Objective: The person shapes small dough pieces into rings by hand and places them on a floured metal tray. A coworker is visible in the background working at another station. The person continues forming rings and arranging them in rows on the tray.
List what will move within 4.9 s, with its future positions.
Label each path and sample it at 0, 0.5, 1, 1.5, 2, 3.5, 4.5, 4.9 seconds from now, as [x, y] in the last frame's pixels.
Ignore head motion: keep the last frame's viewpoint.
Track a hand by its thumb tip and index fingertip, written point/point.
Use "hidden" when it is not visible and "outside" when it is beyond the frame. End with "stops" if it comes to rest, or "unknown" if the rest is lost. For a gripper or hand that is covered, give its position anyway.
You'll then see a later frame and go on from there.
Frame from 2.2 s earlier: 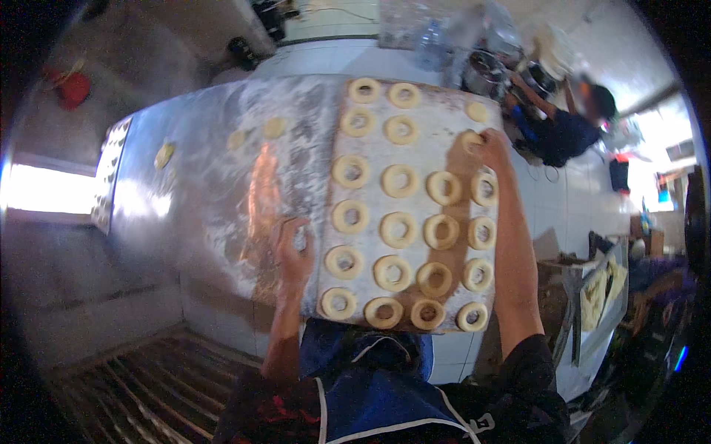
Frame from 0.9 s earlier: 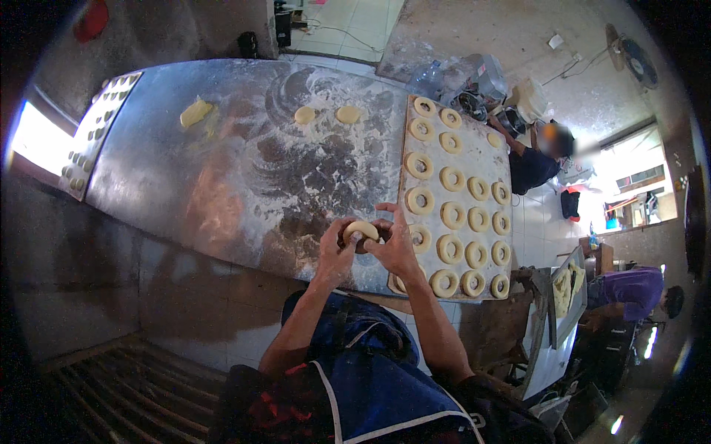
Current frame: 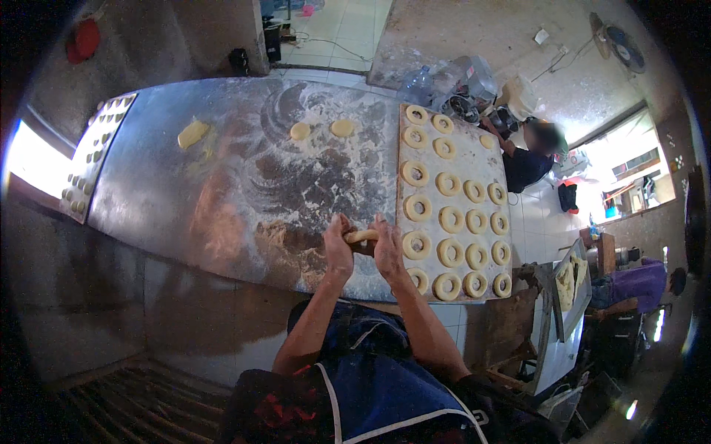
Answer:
pale dough ring: [360, 235] [391, 233] [419, 230] [456, 202] [473, 152] stops
pale dough ring: [487, 141] [487, 141] [487, 141] [487, 141] [487, 141] [353, 273] [336, 269] [359, 257]
left hand: [337, 217]/[347, 228] [368, 211]/[380, 222] [409, 211]/[414, 215] [450, 181]/[448, 194] [460, 139]/[456, 142] [302, 282]/[300, 280] [338, 277]/[326, 255] [338, 239]/[347, 246]
right hand: [377, 214]/[361, 229] [408, 216]/[392, 236] [436, 212]/[426, 238] [470, 190]/[464, 210] [481, 155]/[486, 153] [360, 268]/[360, 257] [358, 245]/[351, 256] [377, 235]/[361, 251]

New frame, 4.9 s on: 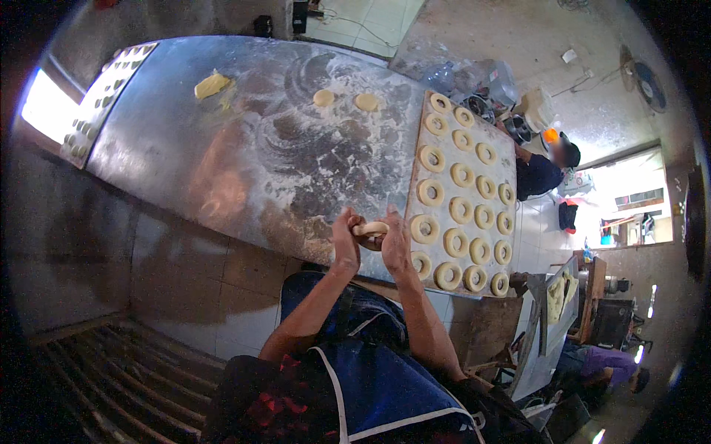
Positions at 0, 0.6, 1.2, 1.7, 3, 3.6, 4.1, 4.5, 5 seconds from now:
pale dough ring: [370, 230] [414, 222] [478, 206] [514, 184] [508, 166] stops
pale dough ring: [367, 101] [367, 101] [367, 101] [367, 101] [357, 103] [386, 175] [352, 193] [366, 198] [384, 203]
left hand: [350, 209]/[358, 218] [398, 197]/[406, 212] [468, 188]/[465, 193] [507, 168]/[501, 182] [350, 103]/[342, 90] [380, 178]/[371, 172] [346, 198]/[338, 180] [348, 178]/[350, 178] [364, 180]/[373, 193]
right hand: [390, 210]/[370, 225] [432, 208]/[413, 224] [494, 194]/[472, 208] [522, 177]/[510, 191] [518, 256]/[518, 251] [389, 184]/[387, 171] [356, 200]/[357, 170] [390, 176]/[365, 191] [399, 185]/[381, 205]

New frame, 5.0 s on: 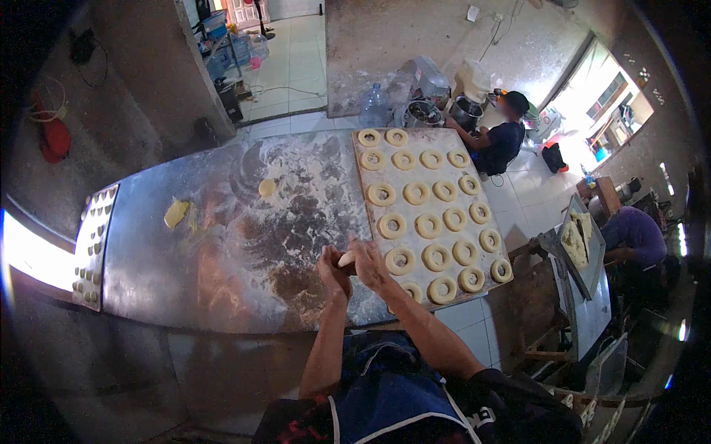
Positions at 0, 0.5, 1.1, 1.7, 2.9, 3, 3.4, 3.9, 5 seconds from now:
pale dough ring: [347, 259] [374, 242] [420, 188] [449, 152] [451, 137] stops
pale dough ring: [267, 186] [267, 186] [267, 186] [267, 186] [267, 186] [267, 186] [272, 193] [317, 249] [312, 254]
left hand: [322, 247]/[336, 254] [354, 227]/[363, 232] [400, 174]/[409, 185] [434, 138]/[439, 149] [353, 157]/[343, 150] [281, 187]/[269, 182] [273, 197]/[262, 193] [315, 256]/[310, 247] [303, 252]/[308, 254]
right hand: [351, 239]/[347, 261] [380, 222]/[378, 243] [430, 171]/[430, 194] [460, 136]/[453, 152] [518, 224]/[519, 217] [521, 232]/[521, 226] [454, 210]/[451, 203] [327, 255]/[323, 242] [324, 241]/[322, 265]

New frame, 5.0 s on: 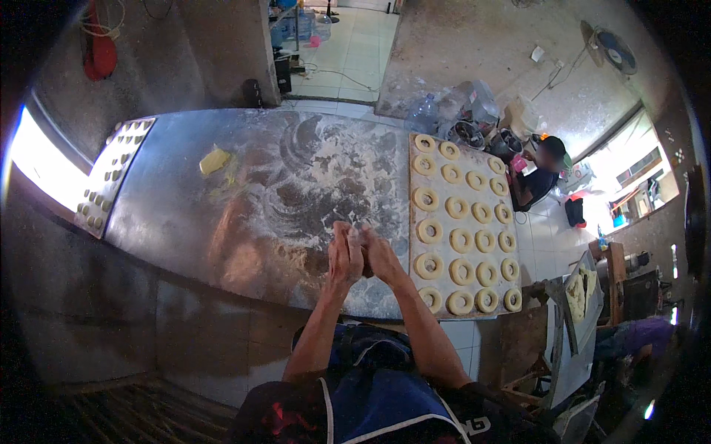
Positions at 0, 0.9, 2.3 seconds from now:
pale dough ring: [358, 236] [405, 240] [493, 164]
left hand: [348, 232]/[350, 236] [391, 225]/[395, 239] [476, 150]/[475, 159]
right hand: [372, 227]/[361, 250] [410, 227]/[402, 248] [498, 155]/[489, 163]

